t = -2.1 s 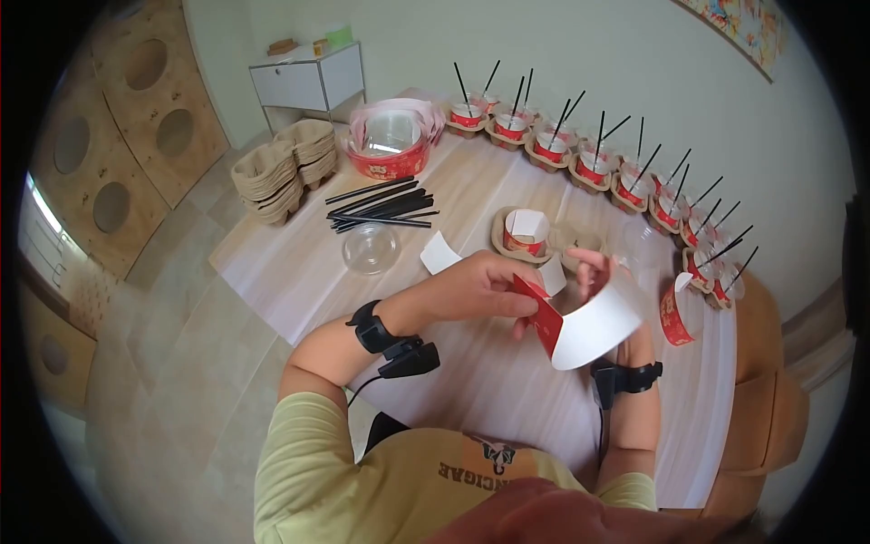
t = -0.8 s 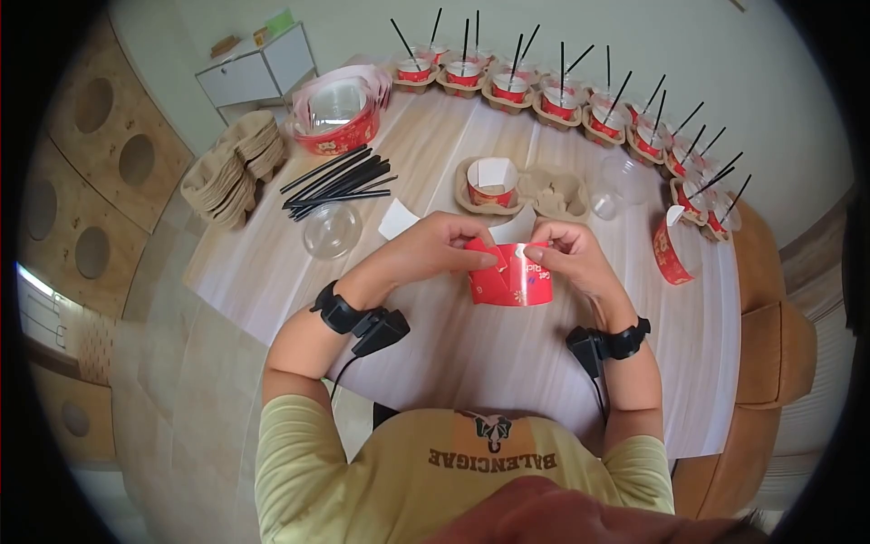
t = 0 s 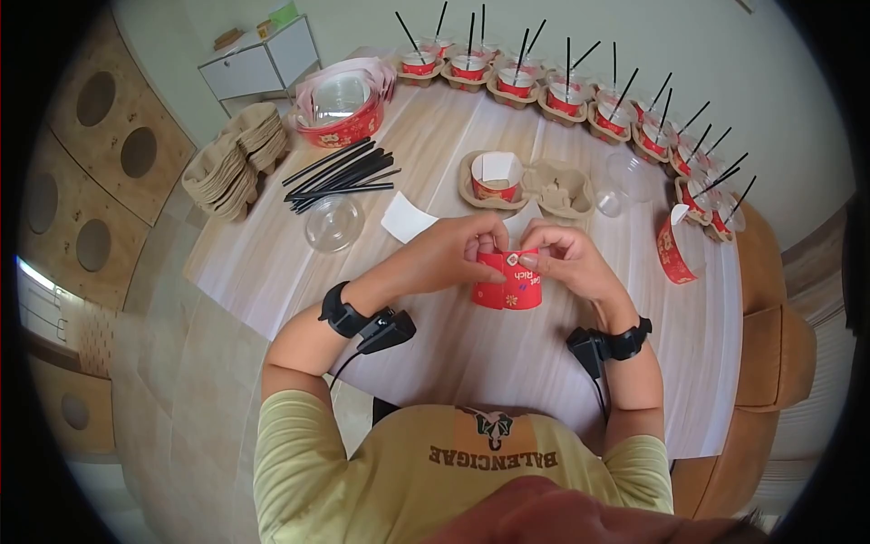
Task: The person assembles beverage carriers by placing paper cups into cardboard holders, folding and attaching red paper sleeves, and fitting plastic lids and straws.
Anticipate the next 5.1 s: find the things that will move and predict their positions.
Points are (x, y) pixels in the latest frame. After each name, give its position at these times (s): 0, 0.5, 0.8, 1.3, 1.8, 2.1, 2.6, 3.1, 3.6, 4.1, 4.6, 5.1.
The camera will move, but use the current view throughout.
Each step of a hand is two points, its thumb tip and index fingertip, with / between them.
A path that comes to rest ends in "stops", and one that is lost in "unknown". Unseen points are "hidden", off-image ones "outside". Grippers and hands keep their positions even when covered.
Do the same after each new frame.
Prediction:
red paper cup sleeve: (507, 280) (525, 231) (557, 208) (560, 190) (561, 181) (561, 181) (562, 179) (569, 175) (572, 170) (576, 274) (527, 355) (527, 355)
red paper cup sleeve: (415, 224) (415, 224) (415, 224) (415, 224) (415, 224) (415, 224) (415, 224) (415, 224) (415, 224) (415, 224) (455, 245) (515, 217)
left hand: (501, 279)/(496, 254) (510, 260)/(531, 215) (542, 180)/(567, 158) (562, 155)/(568, 148) (561, 153)/(568, 145) (560, 153)/(567, 147) (555, 157)/(562, 150) (561, 150)/(571, 138) (556, 144)/(566, 127) (397, 178)/(399, 144) (387, 216)/(398, 199) (428, 147)/(435, 121)
right hand: (522, 261)/(523, 261) (561, 206)/(544, 207) (613, 186)/(584, 169) (589, 186)/(596, 163) (594, 177)/(592, 160) (596, 174)/(593, 160) (566, 188)/(586, 156) (567, 193)/(593, 148) (568, 190)/(588, 151) (595, 300)/(593, 251) (582, 277)/(571, 261) (620, 202)/(588, 163)

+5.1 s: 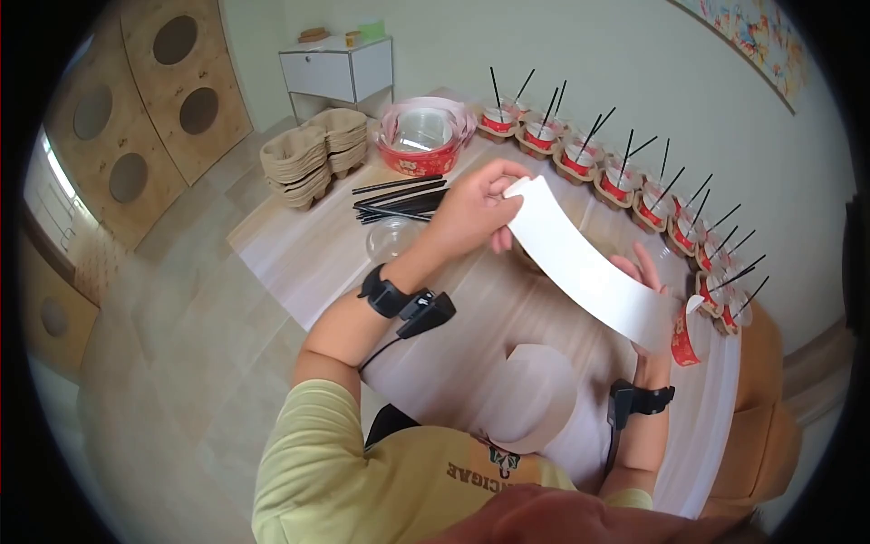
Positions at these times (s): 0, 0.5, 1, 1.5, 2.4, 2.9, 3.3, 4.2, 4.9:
red paper cup sleeve: (582, 272) (597, 290) (629, 333) (535, 316) (537, 300) (537, 304) (537, 310) (575, 274) (594, 258)
left hand: (522, 201)/(530, 182) (550, 227)/(552, 207) (566, 249)/(593, 219) (557, 250)/(544, 248) (548, 282)/(552, 275) (548, 290)/(552, 282) (545, 298)/(549, 292) (579, 254)/(592, 246) (598, 236)/(603, 230)
right hand: (654, 278)/(633, 244) (642, 310)/(629, 292) (669, 283)/(657, 302) (610, 336)/(598, 321) (574, 287)/(567, 302) (575, 287)/(566, 299) (572, 290)/(569, 298) (627, 257)/(609, 249) (624, 253)/(624, 244)

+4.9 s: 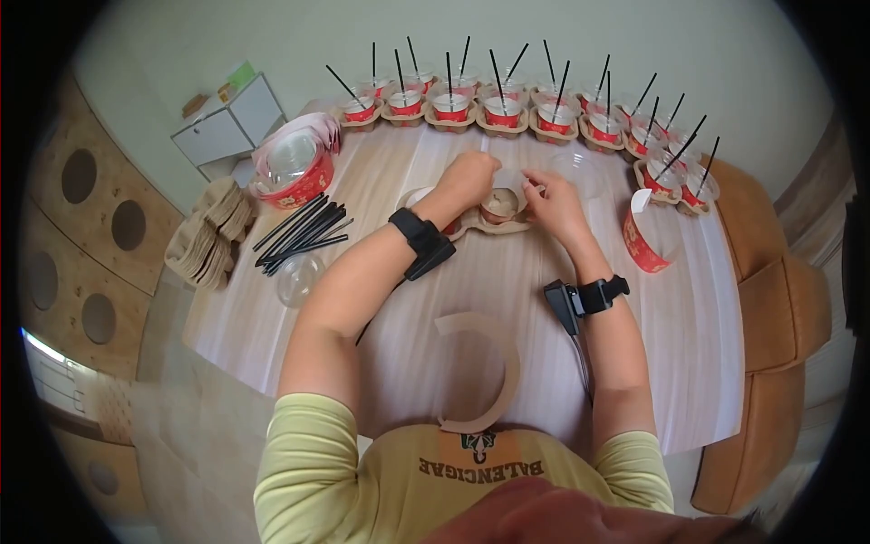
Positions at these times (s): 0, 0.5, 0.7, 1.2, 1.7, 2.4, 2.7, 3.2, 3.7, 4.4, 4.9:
clear plastic cup: (574, 174) (574, 174) (574, 174) (574, 174) (573, 183) (511, 180) stops
left hand: (490, 179)/(494, 170) (495, 191)/(493, 178) (513, 228)/(511, 180) (506, 260)/(506, 196) (403, 235)/(403, 187) (309, 289)/(310, 273) (305, 293)/(304, 278) (277, 260)/(277, 252) (338, 226)/(338, 220) (309, 230)/(311, 224) (315, 199)/(313, 190)
right hand: (524, 184)/(523, 175) (526, 192)/(521, 184) (521, 196)/(519, 178) (509, 215)/(514, 189) (574, 206)/(572, 180) (512, 204)/(516, 198) (496, 216)/(505, 214) (501, 205)/(503, 184) (561, 172)/(556, 164) (556, 195)/(550, 186) (554, 199)/(546, 192)

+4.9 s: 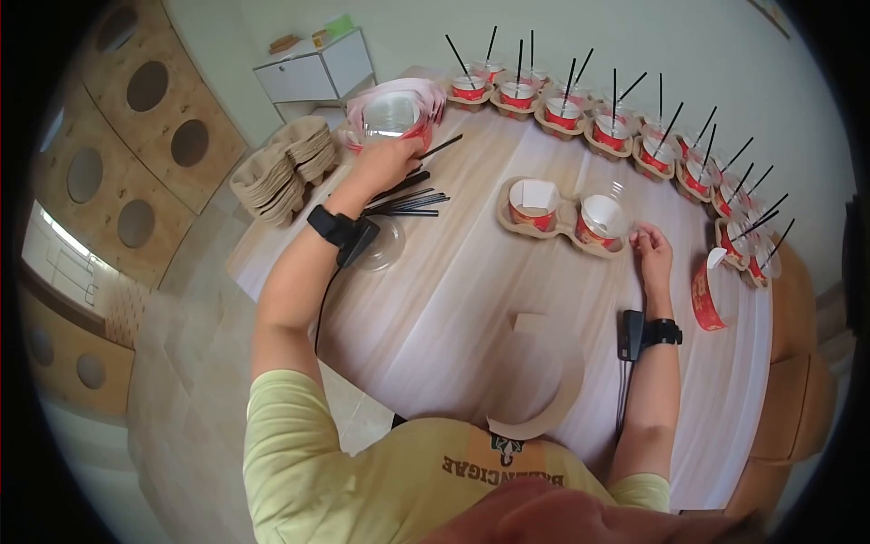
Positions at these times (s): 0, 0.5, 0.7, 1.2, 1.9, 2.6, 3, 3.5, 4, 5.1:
clear plastic cup: hidden hidden (391, 115) (390, 114) (534, 162) (533, 186) stops
bunch of black straws: (405, 196) (410, 196) (407, 192) (389, 188) (389, 188) (389, 188) (389, 188) (401, 190) (404, 190) (386, 194)
black straw: (427, 154) (430, 193) stops
left hand: (415, 164)/(415, 154) (418, 201)/(417, 193) (391, 202)/(389, 191) (370, 125)/(363, 121) (498, 161)/(505, 155) (504, 211)/(514, 206) (373, 166)/(372, 162) (379, 204)/(380, 194) (384, 199)/(385, 191) (373, 260)/(378, 215)

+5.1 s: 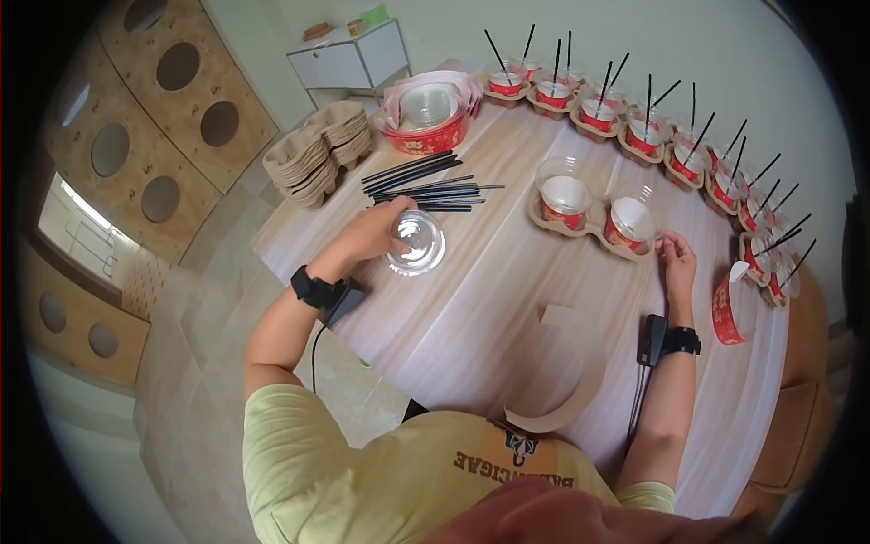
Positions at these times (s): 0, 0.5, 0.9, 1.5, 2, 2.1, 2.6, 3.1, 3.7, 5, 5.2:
clear plastic lid: (415, 243) (508, 169) (563, 169) (566, 183) (574, 184) (576, 186) (567, 181) stops
clear plastic lid: hidden hidden hidden hidden (408, 226) (408, 226) (408, 228) (409, 230) (410, 240) (425, 263) (442, 237)
left hand: (403, 246)/(411, 202) (498, 134)/(509, 136) (561, 143)/(559, 141) (574, 159)/(565, 154) (594, 193)/(591, 164) (595, 195)/(591, 165) (549, 175)/(546, 144) (409, 259)/(399, 209) (405, 268)/(418, 234) (420, 280)/(437, 259) (436, 251)/(462, 215)
right hand: (666, 238)/(660, 232) (665, 239)/(658, 233) (664, 239)/(658, 231) (662, 241)/(656, 232) (662, 240)/(656, 232) (662, 240)/(656, 232) (664, 239)/(658, 230) (664, 238)/(658, 230) (664, 238)/(657, 230) (671, 278)/(665, 273) (648, 283)/(645, 259)

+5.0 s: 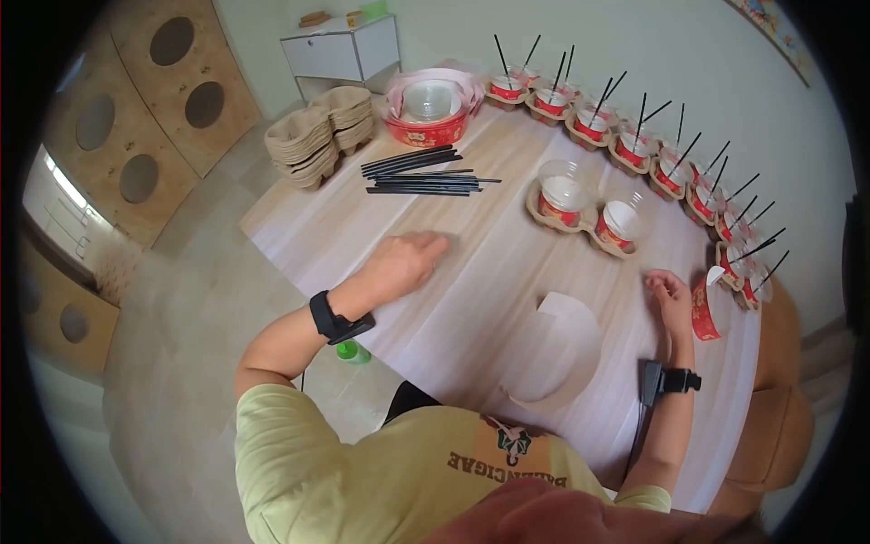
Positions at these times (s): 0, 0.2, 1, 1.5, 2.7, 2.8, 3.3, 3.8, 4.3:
clear plastic lid: (438, 248) (469, 220) (601, 245) (597, 255) (585, 248) (585, 248) (580, 252) (581, 250) (573, 239)
left hand: (425, 266)/(444, 246) (452, 236)/(481, 203) (557, 306)/(580, 256) (552, 305)/(584, 257) (550, 281)/(571, 237) (549, 279)/(570, 238) (547, 281)/(572, 238) (548, 286)/(572, 234) (531, 250)/(553, 208)
right hand: (655, 277)/(649, 272) (641, 275)/(639, 255) (592, 258)/(624, 207) (589, 273)/(624, 210) (592, 250)/(616, 214) (596, 249)/(614, 213) (590, 258)/(606, 210) (578, 258)/(602, 213) (584, 263)/(599, 208)

